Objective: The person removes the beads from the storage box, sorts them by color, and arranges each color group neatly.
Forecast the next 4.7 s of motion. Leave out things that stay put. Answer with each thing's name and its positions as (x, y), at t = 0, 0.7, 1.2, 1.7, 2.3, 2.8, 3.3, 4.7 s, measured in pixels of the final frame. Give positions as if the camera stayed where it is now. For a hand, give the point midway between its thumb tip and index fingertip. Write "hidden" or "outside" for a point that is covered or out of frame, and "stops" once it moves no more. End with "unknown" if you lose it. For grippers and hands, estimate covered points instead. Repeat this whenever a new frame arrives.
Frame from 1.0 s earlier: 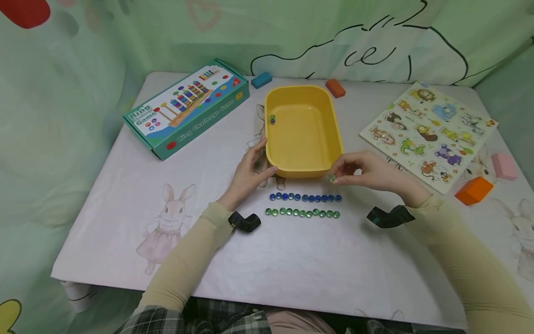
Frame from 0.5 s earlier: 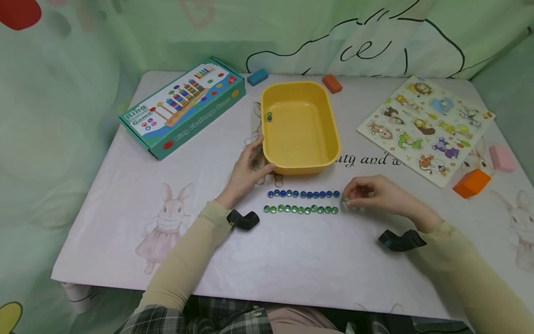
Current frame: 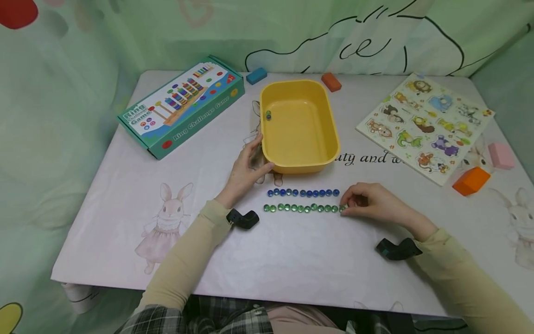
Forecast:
blue glass bead: (269, 118) (269, 118) (269, 118) (269, 118) (269, 118) (269, 118) hidden (318, 147)
right hand: (354, 210) (354, 198) (334, 156) (300, 130) (286, 117) (282, 119) (282, 126) (332, 147)

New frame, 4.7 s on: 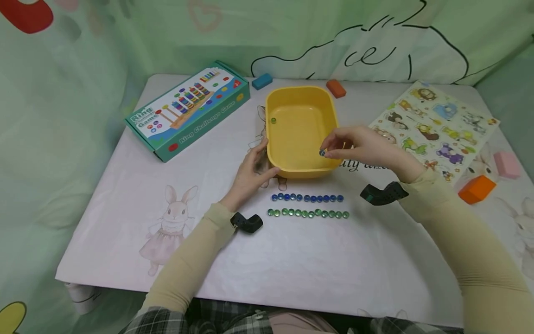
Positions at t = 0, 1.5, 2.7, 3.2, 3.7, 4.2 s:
blue glass bead: (323, 152) (347, 197) stops
right hand: (336, 153) (360, 199) (333, 144) (305, 117) (291, 119) (285, 123)

